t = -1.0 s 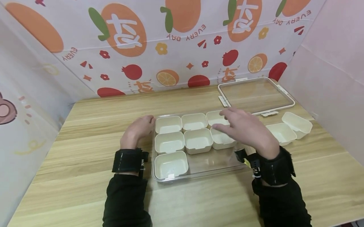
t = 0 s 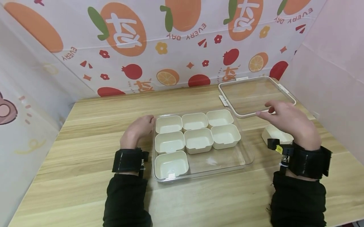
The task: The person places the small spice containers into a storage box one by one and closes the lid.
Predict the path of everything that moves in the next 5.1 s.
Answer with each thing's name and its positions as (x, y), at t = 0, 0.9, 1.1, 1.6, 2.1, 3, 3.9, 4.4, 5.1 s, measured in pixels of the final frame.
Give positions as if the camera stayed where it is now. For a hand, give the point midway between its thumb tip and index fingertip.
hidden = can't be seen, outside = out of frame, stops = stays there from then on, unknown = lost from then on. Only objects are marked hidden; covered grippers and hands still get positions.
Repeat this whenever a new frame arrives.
small cream spice container: (275, 135) (275, 135) (275, 135) (275, 135) (280, 137) (276, 133) (275, 128) (274, 119) (270, 112)
right hand: (251, 110) (262, 122) (268, 123) (269, 127) (266, 132) (261, 129) (260, 124) (260, 113) (254, 108)

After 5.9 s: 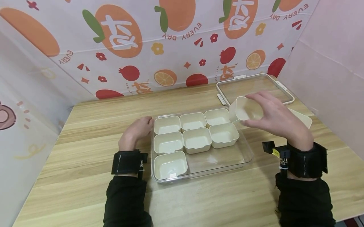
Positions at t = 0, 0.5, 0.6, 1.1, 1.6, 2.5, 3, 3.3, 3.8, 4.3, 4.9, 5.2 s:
small cream spice container: (247, 110) (240, 114) (238, 114) (231, 119) (222, 126) (204, 140) (199, 150) (196, 154) (198, 152) (199, 156) (200, 160) (201, 160)
right hand: (236, 110) (227, 114) (225, 115) (216, 120) (209, 125) (191, 142) (184, 152) (182, 156) (185, 154) (187, 158) (185, 163) (182, 160)

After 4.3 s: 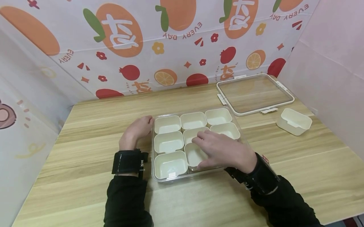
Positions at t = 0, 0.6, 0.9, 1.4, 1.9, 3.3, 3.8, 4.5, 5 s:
small cream spice container: (294, 122) (294, 122) (294, 122) (294, 122) (294, 122) (294, 122) (294, 122) (287, 125) (288, 124)
right hand: (187, 157) (186, 162) (183, 160) (182, 161) (183, 160) (261, 111) (272, 112) (279, 119) (280, 120)

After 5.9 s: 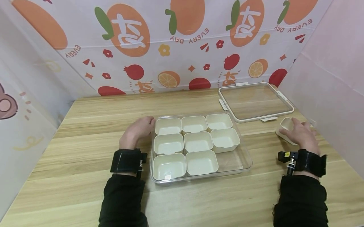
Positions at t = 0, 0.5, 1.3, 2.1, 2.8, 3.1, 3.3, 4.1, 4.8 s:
small cream spice container: (290, 131) (290, 130) (294, 120) (285, 113) (278, 115) (276, 115) (273, 116) (262, 121) (246, 128)
right hand: (278, 123) (277, 123) (280, 116) (273, 110) (264, 113) (261, 114) (258, 115) (247, 120) (231, 128)

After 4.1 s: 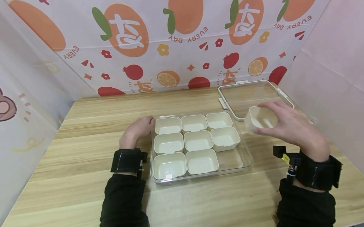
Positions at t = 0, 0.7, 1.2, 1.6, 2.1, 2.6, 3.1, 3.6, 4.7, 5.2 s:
small cream spice container: (262, 120) (246, 128) (239, 136) (234, 145) (225, 151) (230, 154) (230, 155) stops
right hand: (247, 119) (230, 128) (224, 136) (219, 144) (213, 152) (221, 156) (218, 158) (214, 162) (215, 143) (228, 129)

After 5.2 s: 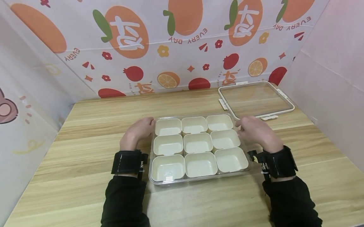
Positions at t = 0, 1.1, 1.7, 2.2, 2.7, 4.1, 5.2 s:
right hand: (228, 130) (229, 128) (229, 126) (245, 114) (270, 116) (266, 115) (269, 108)

